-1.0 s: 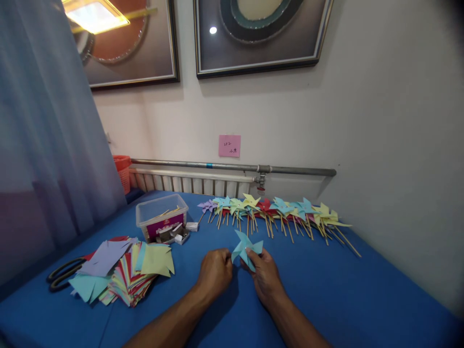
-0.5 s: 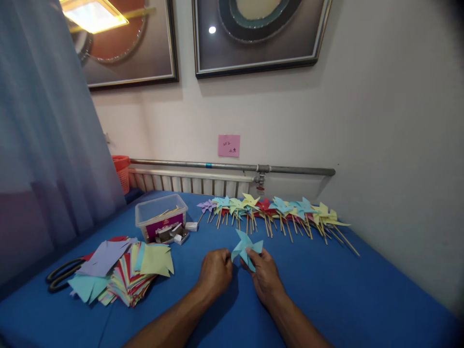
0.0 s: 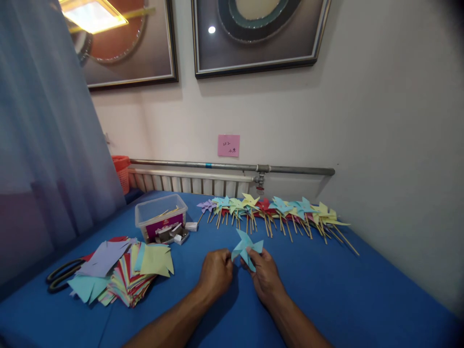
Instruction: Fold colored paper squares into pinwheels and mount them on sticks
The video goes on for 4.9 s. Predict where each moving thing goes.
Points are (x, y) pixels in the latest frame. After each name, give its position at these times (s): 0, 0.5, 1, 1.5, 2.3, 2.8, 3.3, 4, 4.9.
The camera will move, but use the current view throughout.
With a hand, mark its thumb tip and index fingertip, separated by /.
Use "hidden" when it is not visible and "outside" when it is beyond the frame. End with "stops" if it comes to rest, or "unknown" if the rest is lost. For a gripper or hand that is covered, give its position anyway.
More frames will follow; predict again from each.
light blue paper pinwheel on a stick: (246, 246) (247, 247) (256, 243) (260, 241) (248, 227) (229, 214) (226, 199) (206, 201) (210, 202)
left hand: (229, 258)/(231, 268) (233, 259)/(233, 270) (229, 265)/(231, 268) (226, 266)/(231, 268) (222, 255)/(225, 258) (214, 244)/(216, 247) (221, 222)/(223, 223) (200, 222)/(201, 222) (202, 221)/(204, 222)
right hand: (245, 246)/(249, 247) (245, 247)/(250, 246) (255, 241)/(260, 241) (259, 241)/(265, 241) (262, 236)/(261, 241) (223, 267)/(225, 276) (226, 263)/(227, 271) stops

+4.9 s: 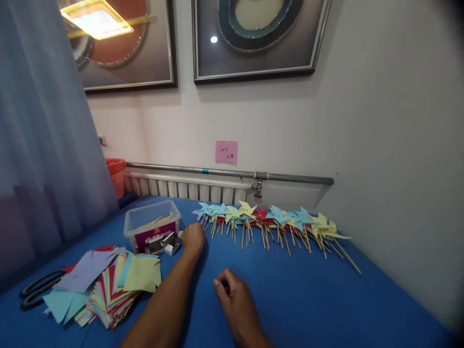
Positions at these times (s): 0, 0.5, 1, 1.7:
yellow-green paper square: (143, 273) (143, 273) (143, 273) (171, 244)
left hand: (196, 230)/(198, 231) (206, 246)/(206, 249) (134, 288)/(141, 275) (162, 251)/(166, 256)
right hand: (216, 280)/(217, 290) (220, 273)/(221, 287) stops

